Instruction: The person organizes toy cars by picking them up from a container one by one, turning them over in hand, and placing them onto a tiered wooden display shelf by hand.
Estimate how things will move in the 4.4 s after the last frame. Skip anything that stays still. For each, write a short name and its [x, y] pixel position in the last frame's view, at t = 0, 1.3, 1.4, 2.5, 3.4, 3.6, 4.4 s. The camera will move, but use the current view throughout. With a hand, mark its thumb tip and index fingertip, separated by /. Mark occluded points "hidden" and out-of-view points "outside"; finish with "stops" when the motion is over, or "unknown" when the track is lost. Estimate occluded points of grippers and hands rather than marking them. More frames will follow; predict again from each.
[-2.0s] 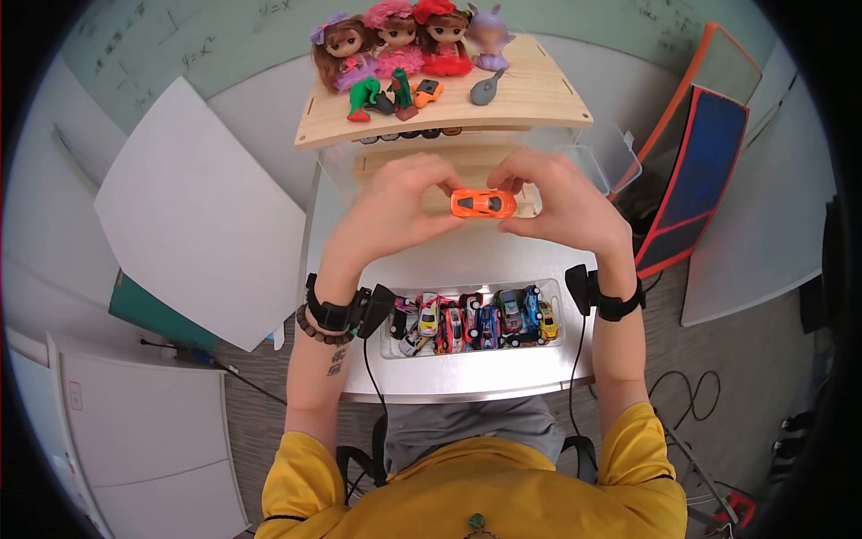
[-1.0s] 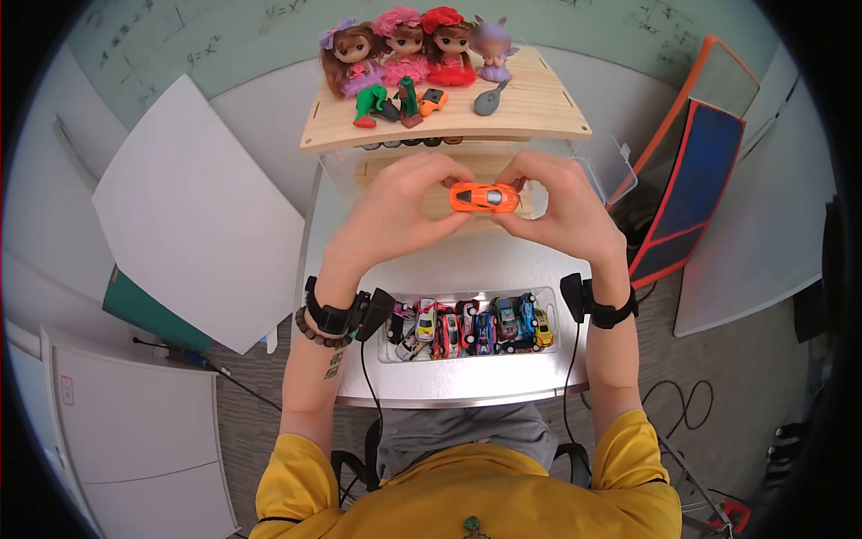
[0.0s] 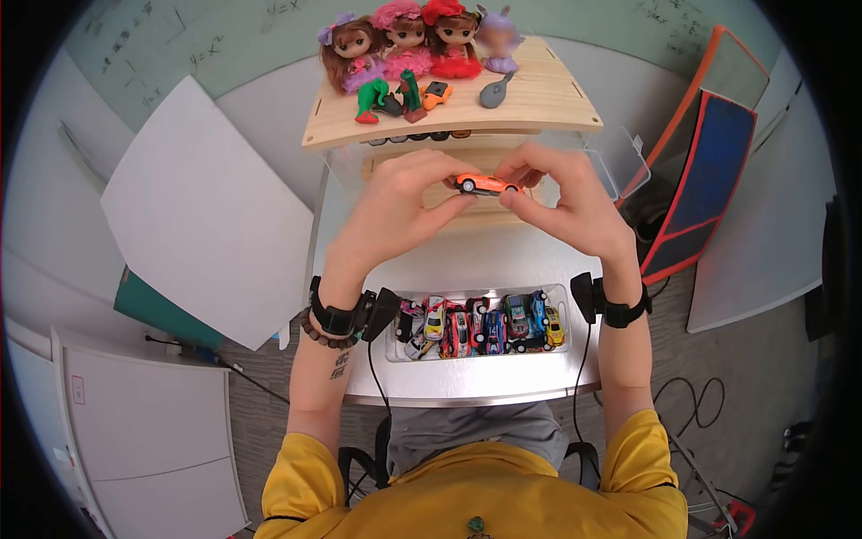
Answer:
bright orange toy car: [488, 185] [486, 193] [487, 193] [473, 200] [478, 202] [478, 203] [490, 141]
left hand: [468, 202]/[475, 172] [450, 206]/[479, 176] [451, 207]/[480, 177] [451, 198]/[459, 186] [457, 201]/[473, 187] [456, 201]/[472, 186] [279, 143]/[286, 130]
right hand: [508, 195]/[507, 178] [503, 199]/[504, 182] [502, 198]/[503, 182] [505, 210]/[502, 206] [487, 244]/[475, 170] [484, 247]/[474, 171] [494, 166]/[501, 159]

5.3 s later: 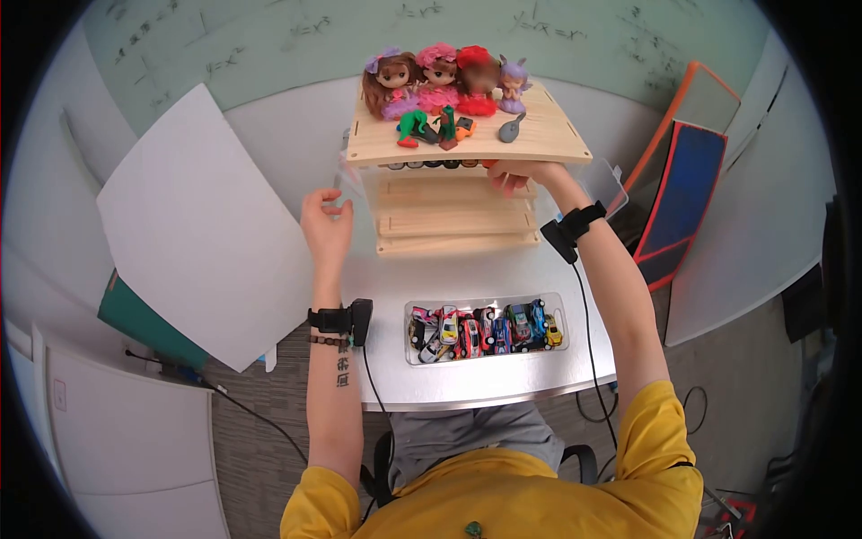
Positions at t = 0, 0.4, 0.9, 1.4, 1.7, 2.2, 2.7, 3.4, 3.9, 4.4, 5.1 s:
left hand: [348, 204]/[337, 195] [348, 203]/[337, 195] [352, 204]/[341, 198] [352, 205]/[339, 199] [353, 206]/[340, 200] [360, 207]/[347, 202] [360, 210]/[349, 204] [359, 210]/[346, 205] [363, 210]/[348, 206] [364, 211]/[353, 208] [367, 214]/[356, 209]
right hand: [494, 172]/[493, 167] [491, 173]/[492, 169] [488, 176]/[489, 171] [531, 212]/[510, 174] [596, 392]/[636, 403] [581, 431]/[641, 397] [582, 434]/[628, 395] [547, 316]/[575, 316] [554, 322]/[550, 295] [548, 334]/[548, 303] [546, 338]/[546, 304]

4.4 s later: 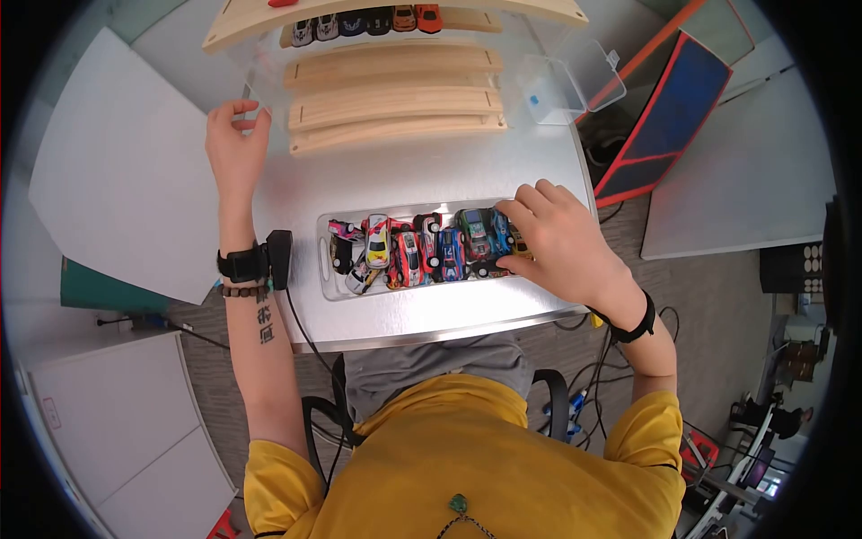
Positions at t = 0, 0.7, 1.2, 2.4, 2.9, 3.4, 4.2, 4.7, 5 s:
light blue toy race car: [500, 233] [503, 238] [505, 212] [443, 74] [441, 79] [441, 76] [439, 81] [436, 80] [438, 74]
left hand: [265, 109]/[253, 107] [269, 111]/[256, 108] [244, 95]/[246, 115] [445, 106]/[433, 32] [446, 110]/[429, 39] [446, 109]/[432, 34] [440, 113]/[426, 43] [439, 111]/[430, 42] [439, 106]/[424, 39]
right hand: [512, 259]/[513, 217] [511, 263]/[511, 218] [519, 246]/[515, 186] [449, 118]/[441, 33] stops

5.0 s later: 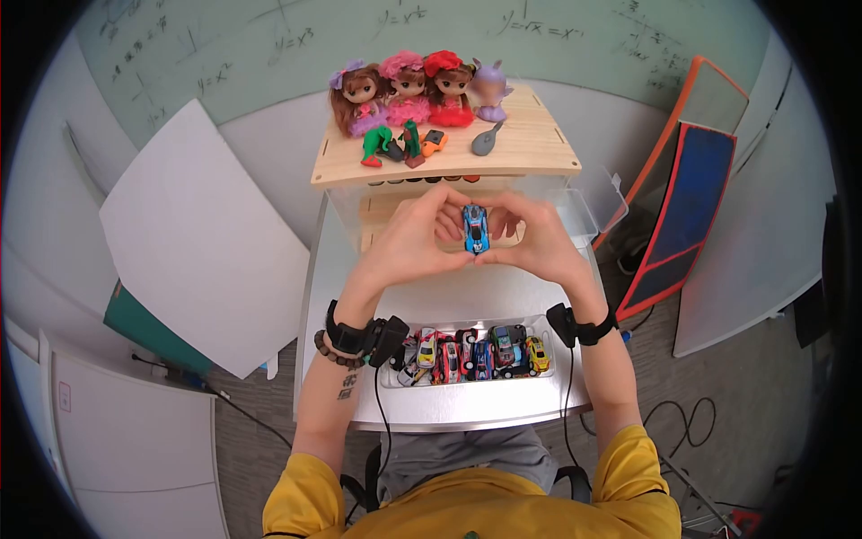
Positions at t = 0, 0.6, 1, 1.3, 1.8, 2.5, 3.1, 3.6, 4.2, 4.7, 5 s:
light blue toy race car: [475, 229] [478, 227] [481, 233] [479, 231] [477, 231] [478, 241] [479, 238] [479, 223] [493, 173] stops
left hand: [475, 257]/[467, 209] [475, 257]/[469, 208] [471, 245]/[478, 206] [473, 236]/[481, 216] [476, 244]/[474, 224] [471, 240]/[479, 222] [467, 240]/[476, 223] [464, 222]/[470, 204] [424, 233]/[421, 212] stops
right hand: [479, 263]/[477, 208] [482, 263]/[478, 201] [487, 261]/[479, 214] [492, 248]/[483, 222] [500, 234]/[494, 225] [489, 269]/[479, 229] [489, 266]/[475, 221] [493, 227]/[477, 198] [498, 166]/[499, 160] [492, 160]/[497, 161] [493, 158]/[496, 161]

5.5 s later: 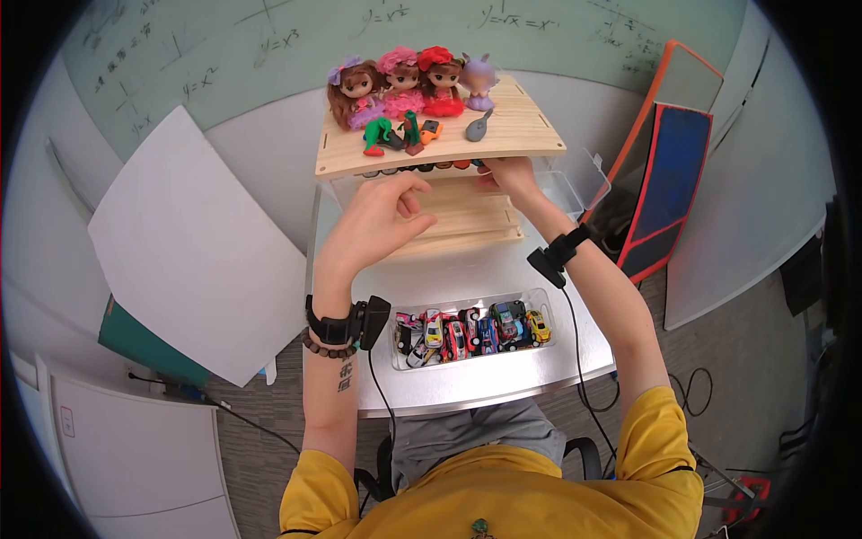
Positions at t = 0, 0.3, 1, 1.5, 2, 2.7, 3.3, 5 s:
left hand: [432, 220]/[423, 193] [428, 219]/[421, 197] [432, 250]/[431, 241] [405, 251]/[402, 245] [385, 247]/[389, 240] [381, 251]/[390, 240] [395, 247]/[391, 249] [404, 246]/[394, 256]
right hand: [483, 150]/[484, 155] [491, 158]/[492, 164] [536, 244]/[563, 242] [527, 255]/[547, 256] [529, 254]/[549, 255] [532, 250]/[551, 252] [531, 245]/[551, 249] unknown

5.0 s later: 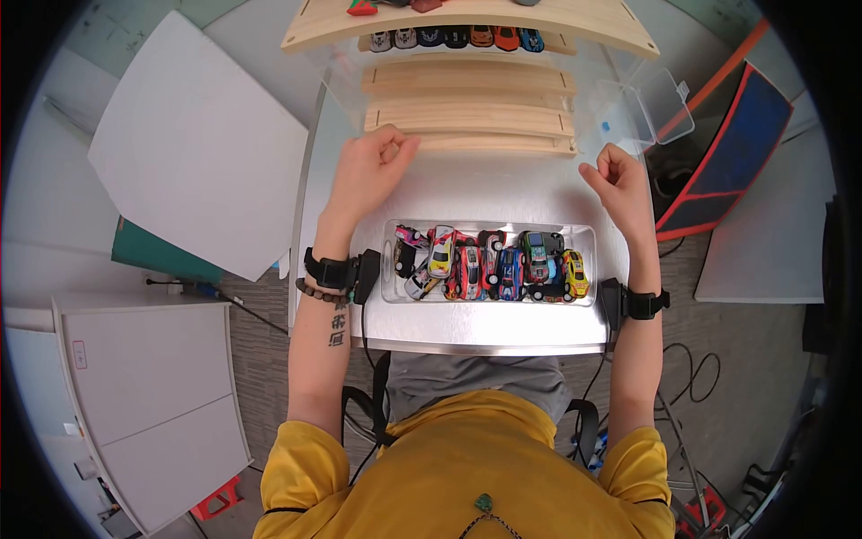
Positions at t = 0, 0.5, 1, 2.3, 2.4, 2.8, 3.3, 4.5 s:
yellow toy race car: [575, 274] [575, 274] [575, 274] [574, 275] [574, 274] [583, 263] [537, 94] [451, 133]
left hand: [415, 141]/[402, 153] [404, 135]/[395, 150] [410, 138]/[396, 150] [404, 136]/[390, 147] [404, 136]/[390, 147] [404, 135]/[388, 147] [406, 135]/[393, 145] [430, 154]/[438, 112]

